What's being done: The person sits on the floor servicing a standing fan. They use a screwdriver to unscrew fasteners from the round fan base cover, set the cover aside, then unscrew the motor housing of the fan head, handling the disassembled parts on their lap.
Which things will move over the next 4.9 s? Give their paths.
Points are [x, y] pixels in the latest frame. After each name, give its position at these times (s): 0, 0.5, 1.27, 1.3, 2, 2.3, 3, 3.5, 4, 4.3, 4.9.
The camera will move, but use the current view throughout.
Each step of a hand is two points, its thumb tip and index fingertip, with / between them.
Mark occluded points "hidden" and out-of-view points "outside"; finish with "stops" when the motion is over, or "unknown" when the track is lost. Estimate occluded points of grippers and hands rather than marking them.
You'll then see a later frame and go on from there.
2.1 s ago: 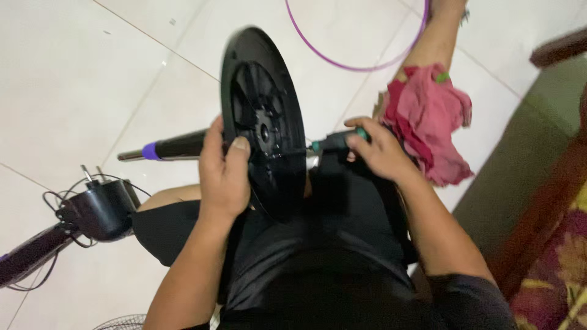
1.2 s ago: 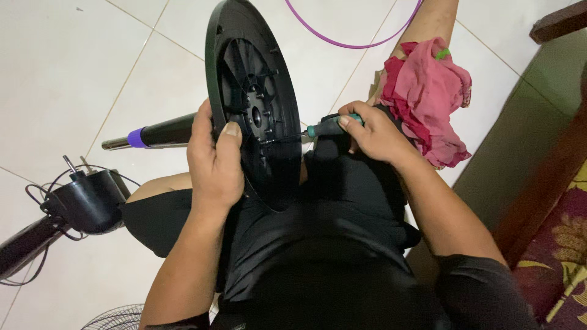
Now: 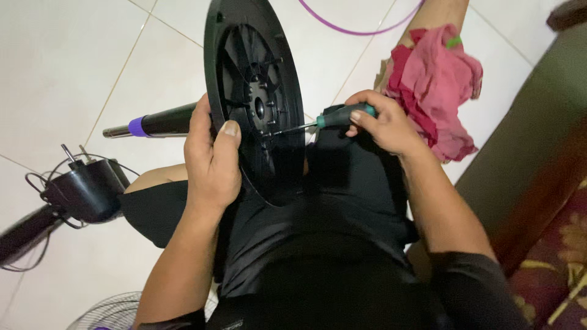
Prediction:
black round fan base with pole: [258, 106] [233, 143] [221, 169] [221, 170] [197, 185] [179, 186] [172, 190] [175, 196] [179, 202] [188, 204] [176, 207]
green and black screwdriver: [326, 120] [298, 149] [288, 169] [287, 170] [269, 180] [266, 176] [250, 183] [245, 193] [252, 191] [275, 169] [242, 192]
left hand: [230, 128]/[225, 85] [203, 164]/[196, 124] [194, 190]/[188, 152] [193, 192]/[187, 153] [169, 207]/[166, 172] [152, 211]/[150, 180] [144, 215]/[146, 182] [147, 220]/[147, 188] [151, 229]/[150, 197] [160, 233]/[154, 202] [144, 246]/[134, 201]
right hand: [352, 111]/[347, 104] [326, 148]/[322, 136] [314, 170]/[312, 157] [314, 171]/[312, 158] [297, 184]/[296, 166] [291, 169]/[296, 172] [276, 188]/[278, 172] [268, 196]/[266, 178] [271, 196]/[273, 183] [295, 184]/[295, 169] [264, 200]/[264, 187]

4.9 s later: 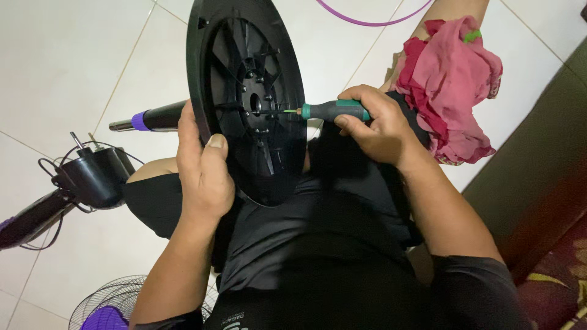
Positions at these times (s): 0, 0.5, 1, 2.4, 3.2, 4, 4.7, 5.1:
black round fan base with pole: [253, 103] [248, 85] [242, 74] [254, 89] [260, 101] [271, 107] [288, 118] [296, 122]
green and black screwdriver: [314, 111] [312, 94] [310, 84] [321, 109] [327, 119] [354, 112] [345, 135] [350, 134]
left hand: [217, 145]/[207, 90] [217, 128]/[197, 83] [225, 120]/[202, 80] [245, 106]/[225, 72] [250, 144]/[237, 102] [261, 171]/[243, 130] [269, 169]/[254, 124] [278, 174]/[260, 130]
right hand: [339, 120]/[340, 105] [336, 101]/[336, 83] [333, 80]/[332, 81] [342, 117]/[340, 96] [343, 127]/[342, 108] [375, 127]/[377, 101] [364, 149]/[363, 127] [370, 148]/[369, 125]

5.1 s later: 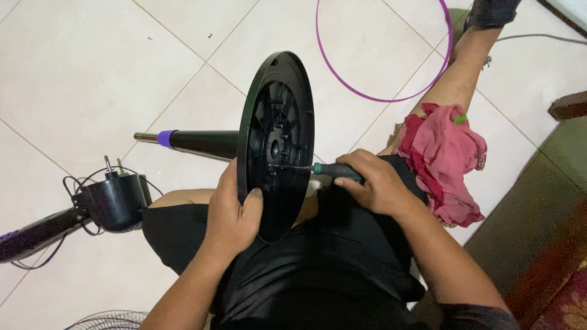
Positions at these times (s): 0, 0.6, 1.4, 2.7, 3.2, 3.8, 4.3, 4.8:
black round fan base with pole: [275, 148] [285, 147] [289, 153] [301, 162] [307, 168] [308, 174] [311, 148] [319, 165]
green and black screwdriver: [323, 169] [332, 169] [337, 172] [343, 181] [348, 190] [364, 179] [357, 183] [354, 191]
left hand: [254, 192]/[244, 152] [279, 184]/[262, 152] [277, 195]/[270, 159] [285, 210]/[276, 167] [288, 217]/[281, 174] [293, 226]/[281, 204] [282, 125]/[275, 100] [289, 218]/[279, 193]
right hand: [340, 182]/[340, 163] [345, 178]/[345, 160] [356, 186]/[357, 169] [357, 183]/[354, 183] [359, 201]/[357, 184] [373, 200]/[373, 178] [368, 200]/[368, 181] [362, 206]/[365, 188]

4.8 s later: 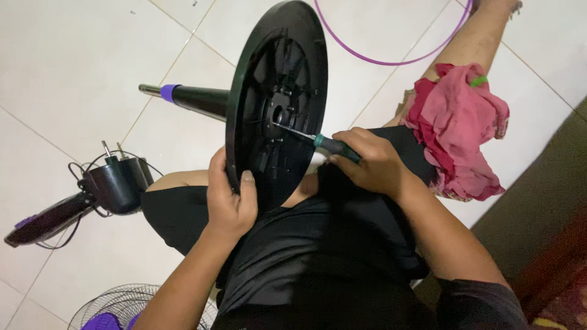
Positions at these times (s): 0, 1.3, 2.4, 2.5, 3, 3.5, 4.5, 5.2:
black round fan base with pole: [277, 113] [282, 113] [281, 107] [281, 106] [280, 103] [280, 100] [278, 90] [277, 88]
green and black screwdriver: [323, 142] [324, 142] [324, 137] [323, 136] [323, 133] [321, 131] [320, 132] [322, 126]
left hand: [248, 172]/[233, 145] [253, 113]/[255, 101] [254, 105]/[257, 94] [253, 104]/[257, 93] [252, 101]/[256, 89] [252, 101]/[254, 88] [253, 105]/[249, 87] [249, 106]/[249, 87]
right hand: [332, 159]/[334, 138] [336, 160]/[333, 137] [338, 153]/[336, 133] [338, 150]/[336, 130] [337, 148]/[335, 128] [333, 144]/[330, 127] [330, 134]/[326, 141] [335, 139]/[333, 123]

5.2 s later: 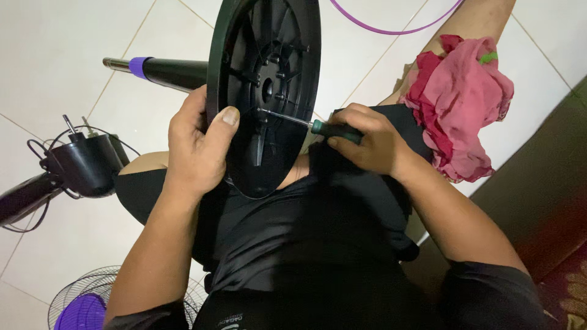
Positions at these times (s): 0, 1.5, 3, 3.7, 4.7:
black round fan base with pole: [266, 90] [264, 86] [264, 77] [256, 73] [278, 62]
green and black screwdriver: [318, 127] [319, 120] [316, 109] [307, 110] [321, 96]
left hand: [232, 114]/[232, 86] [232, 110]/[230, 83] [231, 113]/[230, 86] [221, 111]/[218, 84] [221, 108]/[211, 77]
right hand: [333, 143]/[331, 125] [333, 136]/[329, 118] [328, 122]/[332, 109] [313, 123]/[311, 108] [334, 117]/[329, 94]

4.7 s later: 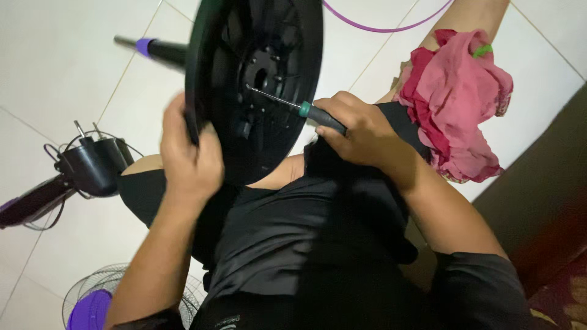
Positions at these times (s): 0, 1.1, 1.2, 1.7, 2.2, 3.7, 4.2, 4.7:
black round fan base with pole: [260, 79] [262, 92] [263, 92] [264, 88] [258, 90] [274, 93] [262, 89] [260, 77]
green and black screwdriver: [306, 110] [305, 125] [305, 127] [306, 126] [314, 122] [319, 129] [306, 141] [310, 121]
left hand: [204, 126]/[193, 97] [213, 125]/[217, 98] [214, 125]/[217, 95] [222, 142]/[216, 105] [225, 148]/[221, 99] [252, 164]/[235, 132] [216, 117]/[216, 82] [204, 120]/[212, 83]
right hand: [320, 130]/[314, 108] [316, 146]/[311, 126] [316, 147]/[311, 128] [319, 139]/[315, 126] [323, 129]/[320, 125] [329, 147]/[328, 124] [316, 160]/[311, 140] [320, 141]/[317, 116]

